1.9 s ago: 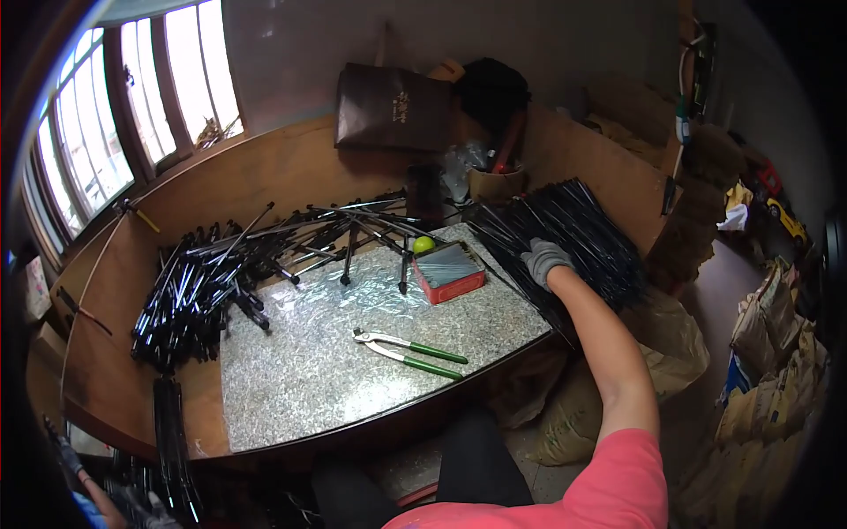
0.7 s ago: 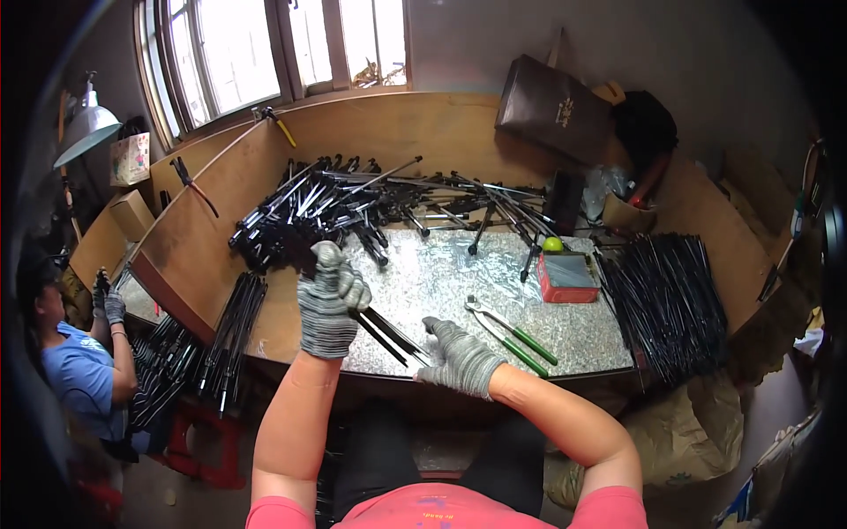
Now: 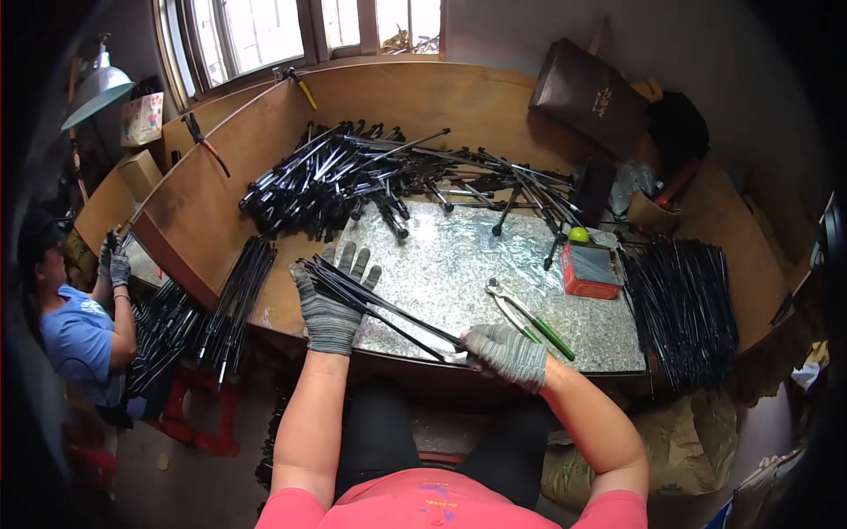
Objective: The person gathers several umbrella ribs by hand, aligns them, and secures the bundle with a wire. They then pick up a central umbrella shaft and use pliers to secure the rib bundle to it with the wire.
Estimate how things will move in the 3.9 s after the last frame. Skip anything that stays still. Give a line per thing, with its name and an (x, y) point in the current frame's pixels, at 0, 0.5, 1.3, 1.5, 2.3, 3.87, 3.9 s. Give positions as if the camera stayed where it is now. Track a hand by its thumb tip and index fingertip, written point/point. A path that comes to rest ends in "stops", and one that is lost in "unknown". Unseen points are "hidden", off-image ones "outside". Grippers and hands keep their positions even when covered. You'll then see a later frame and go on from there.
bundle of black umbrella ribs: (377, 304) (391, 311) (443, 260) (462, 266) (440, 286) (422, 257) (421, 259)
left hand: (291, 266)/(335, 243) (309, 277)/(348, 259) (310, 291)/(287, 269) (347, 320)/(337, 273) (444, 269)/(441, 233) (453, 260)/(463, 233) (452, 260)/(459, 231)
right hand: (462, 345)/(466, 358) (477, 318)/(490, 317) (543, 355)/(518, 363) (523, 380)/(498, 382) (649, 300)/(647, 298) (483, 363)/(472, 356) (479, 372)/(465, 369)

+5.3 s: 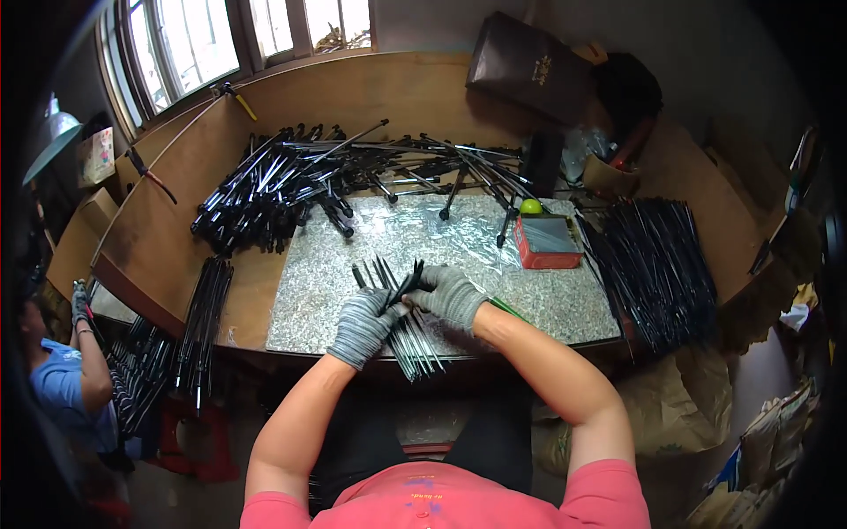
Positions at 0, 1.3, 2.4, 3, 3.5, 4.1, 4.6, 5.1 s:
bundle of black umbrella ribs: (401, 317) (404, 318) (380, 315) (406, 306) (401, 300) (411, 303) stops
left hand: (401, 308)/(400, 301) (403, 307)/(403, 299) (382, 340)/(375, 310) (383, 300)/(381, 293) (394, 293)/(391, 285) (373, 301)/(367, 291) (404, 289)/(401, 278) (404, 294)/(403, 288)
right hand: (405, 299)/(405, 280) (404, 299)/(416, 294) (443, 348)/(452, 360) (424, 300)/(441, 277) (398, 282)/(400, 269) (406, 284)/(407, 279) stops

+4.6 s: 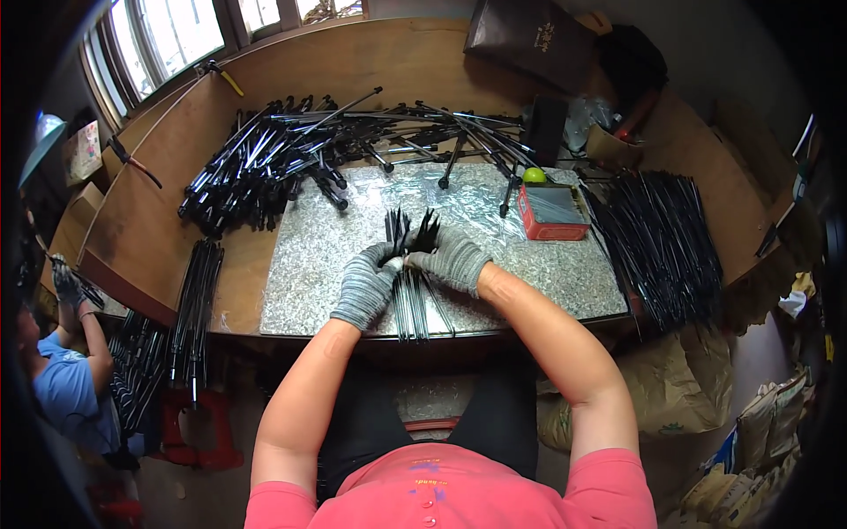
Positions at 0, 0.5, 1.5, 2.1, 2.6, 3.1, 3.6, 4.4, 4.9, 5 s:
bundle of black umbrella ribs: (409, 271) (407, 271) (401, 279) (396, 277) (399, 284) (396, 280) (389, 288) stops
left hand: (403, 261)/(400, 249) (403, 267)/(402, 260) (394, 272)/(395, 262) (388, 265)/(386, 253) (396, 246)/(393, 228) (395, 257)/(402, 249) (408, 273)/(414, 263) (406, 250)/(411, 245) stops
right hand: (407, 265)/(407, 251) (403, 259)/(403, 251) (402, 262)/(399, 250) (395, 258)/(394, 252) (392, 267)/(396, 262) (427, 260)/(430, 231) (538, 189)/(546, 183) (521, 200)/(515, 189) (445, 256)/(430, 241) (445, 256)/(430, 240)

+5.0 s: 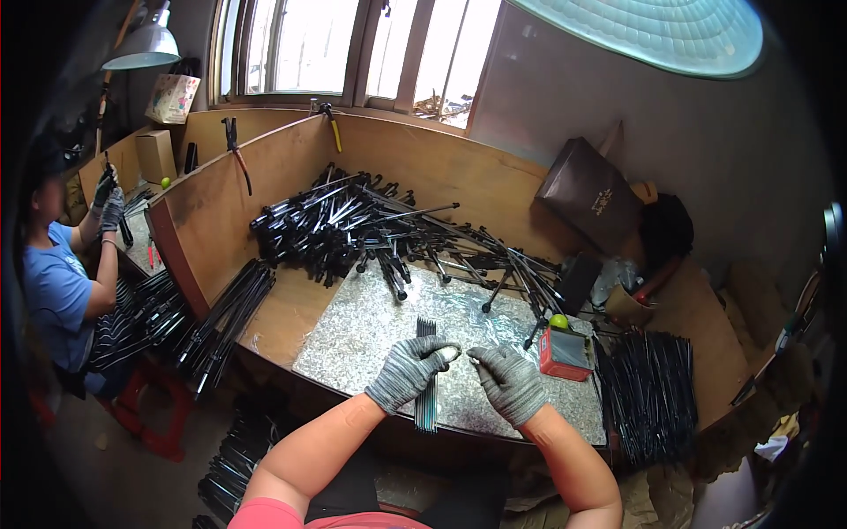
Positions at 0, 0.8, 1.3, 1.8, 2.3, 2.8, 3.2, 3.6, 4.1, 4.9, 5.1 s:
bundle of black umbrella ribs: (426, 374) (420, 378) (422, 376) (421, 379) (435, 375) (433, 379) (431, 380) (422, 403) (403, 428) (393, 435) (394, 437)
thin silver wire: (467, 356) hidden hidden hidden (465, 354) (428, 358) (432, 385) (427, 450) (383, 490) (360, 496) (360, 497)
left hand: (451, 353)/(455, 350) (462, 354)/(465, 349) (462, 356)/(471, 345) (452, 359)/(462, 347) (449, 365)/(460, 351) (448, 372)/(448, 337) (422, 449)/(419, 374) (430, 470)/(440, 410) (397, 507)/(401, 455) (381, 516)/(391, 460) unknown
right hand: (481, 367)/(476, 352) (492, 363)/(479, 349) (504, 356)/(493, 346) (494, 359)/(485, 348) (486, 359)/(479, 347) (442, 365)/(438, 351) (447, 395)/(443, 379) (483, 385)/(478, 368) (573, 343)/(571, 345) (459, 396)/(452, 383) (459, 397)/(452, 384)

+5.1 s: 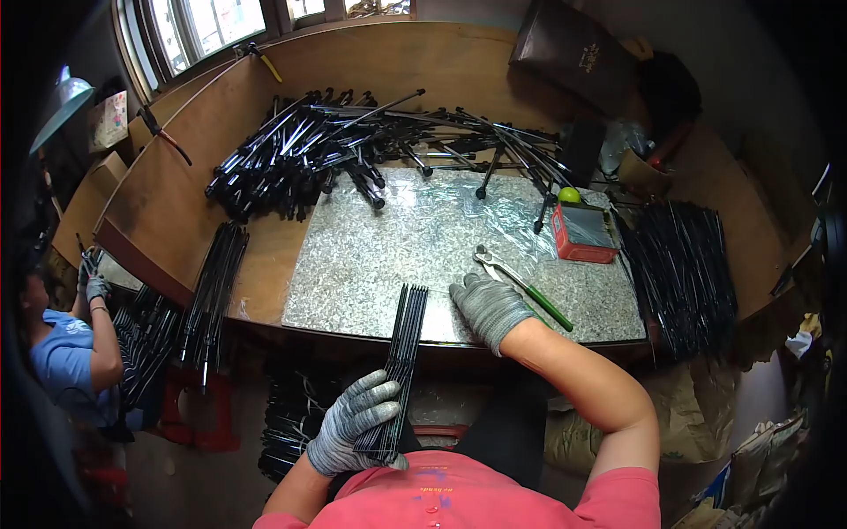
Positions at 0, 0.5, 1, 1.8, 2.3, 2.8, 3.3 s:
bundle of black umbrella ribs: (399, 375) (401, 382) (396, 383) (358, 351) (438, 315) (455, 321) (463, 321)
thin silver wire: (376, 455) (371, 462) (363, 458) (416, 417) (442, 394) (450, 383) (452, 383)
thin silver wire: (441, 292) (434, 302) (425, 302) (323, 343) (438, 260) (457, 271) (467, 270)
right hand: (471, 304)/(460, 291) (462, 315)/(451, 298) (456, 315)/(447, 300) (387, 392)/(378, 352) (424, 325)/(419, 328) (446, 319)/(441, 327) (454, 319)/(443, 325)

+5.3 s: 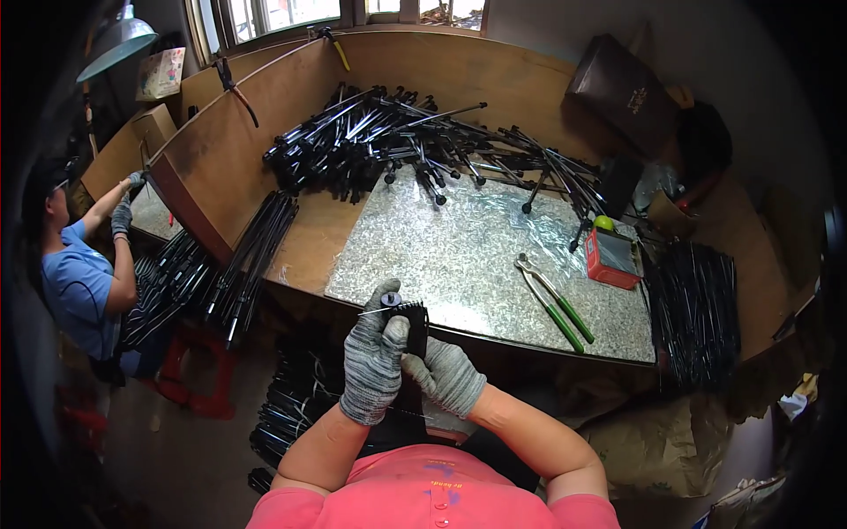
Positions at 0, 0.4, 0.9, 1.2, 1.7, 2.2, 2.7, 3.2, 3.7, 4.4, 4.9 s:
bundle of black umbrella ribs: (412, 352) (404, 348) (396, 340) (395, 341) (393, 332) (391, 337) (374, 337) (363, 338) (357, 344) (351, 354) (358, 356)
thin silver wire: (393, 308) (382, 304) (388, 298) (386, 299) (378, 287) (379, 291) (373, 313) (372, 320) (368, 327) (365, 343) (372, 351)
umbrella shaft with black notch: (390, 304) (384, 298) (378, 295) (379, 299) (380, 289) (380, 292) (363, 312) (356, 321) (352, 330) (347, 343) (354, 346)
left hand: (404, 319)/(397, 286) (390, 311)/(389, 286) (368, 303)/(386, 286) (357, 297)/(386, 289) (364, 288)/(369, 274) (363, 288)/(380, 280) (397, 320)/(360, 296) (404, 339)/(378, 319) (401, 341)/(377, 329) (404, 359)/(372, 354) (410, 356)/(393, 351)
right hand: (401, 356)/(401, 348) (393, 355)/(398, 349) (391, 350)/(397, 344) (392, 355)/(392, 352) (385, 348)/(392, 346) (381, 351)/(388, 350) (388, 360)/(389, 352) (385, 364)/(379, 348) (376, 369)/(376, 355) (379, 374)/(374, 362) (388, 372)/(384, 362)

